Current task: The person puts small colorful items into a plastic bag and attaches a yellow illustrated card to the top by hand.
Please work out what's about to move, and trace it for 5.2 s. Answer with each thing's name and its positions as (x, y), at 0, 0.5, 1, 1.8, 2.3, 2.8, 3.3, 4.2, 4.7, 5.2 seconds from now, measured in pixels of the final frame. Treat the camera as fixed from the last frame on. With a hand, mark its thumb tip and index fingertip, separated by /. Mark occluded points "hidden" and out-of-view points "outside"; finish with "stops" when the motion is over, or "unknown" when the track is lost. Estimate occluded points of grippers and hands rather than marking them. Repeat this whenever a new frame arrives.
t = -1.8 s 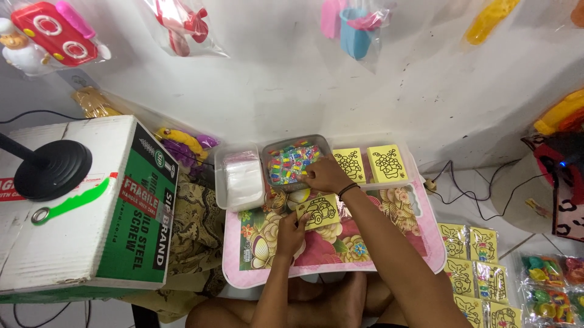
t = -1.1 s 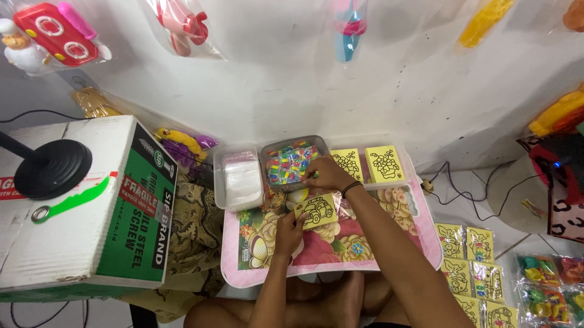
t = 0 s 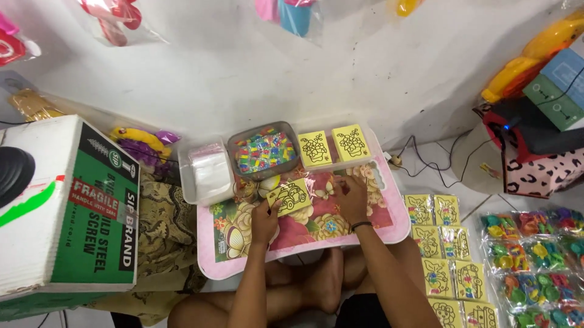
yellow car card in clear plastic bag: (290, 197) (291, 198) (291, 198) (290, 197) (292, 199) (294, 201) (294, 204) stops
bunch of small colorful packets: (336, 185) (334, 188) (330, 186) (330, 188) (325, 195) (304, 199) (296, 207) (293, 212) stops
left hand: (281, 197)/(277, 213) (281, 198)/(279, 213) (280, 197)/(278, 214) (280, 198)/(276, 215) (282, 200)/(278, 215) (285, 201)/(276, 220) (282, 201)/(277, 219) (291, 209)/(278, 222) stops
right hand: (335, 185)/(335, 183) (336, 185)/(335, 183) (335, 188)/(333, 185) (336, 186)/(332, 186) (331, 196)/(328, 192) (312, 200)/(315, 197) (310, 204)/(308, 194) (304, 209)/(305, 204) (307, 208)/(307, 203) (303, 213)/(305, 205)

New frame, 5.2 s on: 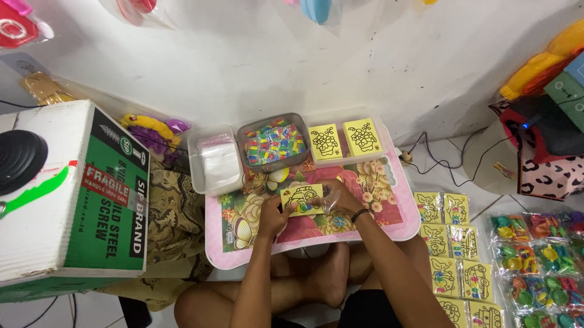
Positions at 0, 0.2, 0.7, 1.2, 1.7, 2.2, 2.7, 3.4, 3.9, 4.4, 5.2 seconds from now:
right hand: (311, 206)/(313, 198) (312, 204)/(314, 197) (315, 203)/(317, 196) (330, 185)/(324, 181) (339, 175)/(333, 187) (317, 188)/(313, 180) (325, 186)/(322, 183) (345, 185)/(338, 184) (338, 188)/(336, 194) (335, 188)/(337, 197) (331, 191)/(335, 196)

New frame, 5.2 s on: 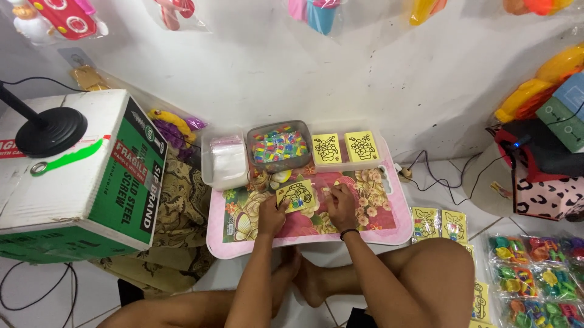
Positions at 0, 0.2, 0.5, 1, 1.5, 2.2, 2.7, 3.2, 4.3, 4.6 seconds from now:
yellow car card in clear plastic bag: (297, 197) (298, 196) (297, 196) (297, 196) (296, 196) (296, 164) (268, 129) (264, 120) (262, 114) (263, 113)
bunch of small colorful packets: (295, 204) (295, 204) (296, 203) (296, 203) (296, 203) (295, 172) (267, 140) (265, 130) (262, 125) (263, 123)
left hand: (289, 200)/(285, 207) (290, 201)/(285, 208) (291, 201)/(286, 208) (290, 200)/(285, 207) (290, 200)/(285, 206) (285, 162)/(278, 175) (260, 134)/(255, 144) (256, 126)/(252, 135) (252, 119)/(251, 128) (253, 118)/(251, 128)
right hand: (323, 193)/(327, 199) (323, 192)/(327, 199) (323, 192)/(328, 200) (323, 193)/(326, 199) (323, 190)/(326, 199) (341, 163)/(336, 175) (270, 164)/(279, 170) (273, 182)/(262, 175) (266, 183)/(263, 185) (263, 182)/(261, 182)

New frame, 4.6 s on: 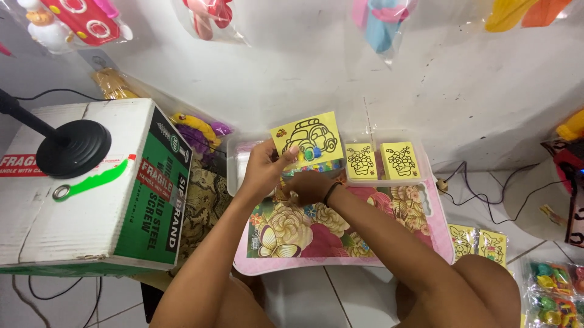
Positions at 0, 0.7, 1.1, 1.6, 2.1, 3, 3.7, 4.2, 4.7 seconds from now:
yellow car card in clear plastic bag: (308, 142) (307, 138) (330, 162) (320, 164) (326, 170) (323, 172) (327, 174) stops
bunch of small colorful packets: (308, 154) (308, 150) (329, 175) (320, 176) (325, 181) (323, 184) stops
left hand: (297, 147)/(293, 158) (295, 141)/(292, 154) (320, 167)/(312, 179) (311, 168)/(308, 179) (315, 174)/(310, 183) (310, 176)/(306, 186) (316, 178)/(310, 188) stops
right hand: (293, 201)/(290, 200) (326, 172)/(330, 171) (344, 207)/(347, 205) (338, 208)/(343, 206) (338, 207)/(343, 204) (350, 204)/(339, 199) (341, 211)/(339, 206) (340, 207)/(335, 206) (337, 213)/(337, 211)

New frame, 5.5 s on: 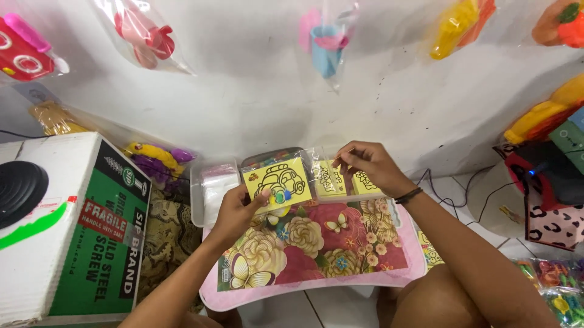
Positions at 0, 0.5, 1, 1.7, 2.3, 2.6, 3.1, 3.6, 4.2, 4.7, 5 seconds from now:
yellow car card in clear plastic bag: (279, 185) (284, 184) (287, 183) (296, 190) (301, 196) (308, 210) (301, 213) (299, 213) (298, 212) (301, 212) (303, 211)
bunch of small colorful packets: (279, 196) (285, 197) (287, 196) (296, 202) (299, 209) (305, 222) (299, 226) (297, 226) (295, 226) (299, 226) (300, 224)
left hand: (269, 192)/(266, 203) (274, 190)/(272, 201) (275, 189)/(273, 203) (282, 197)/(279, 211) (287, 204)/(283, 215) (290, 216)/(290, 219) (291, 207)/(292, 214) (288, 205)/(290, 212) (287, 209)/(289, 218) (289, 209)/(291, 217) (290, 212)/(290, 221)
right hand: (343, 154)/(336, 158) (344, 157)/(335, 156) (343, 157)/(336, 155) (330, 174)/(322, 165) (326, 180)/(318, 173) (321, 193)/(312, 188) (315, 204)/(307, 199) (318, 190)/(311, 180) (319, 197)/(318, 189) (317, 196)/(318, 197) (317, 195)/(321, 196)

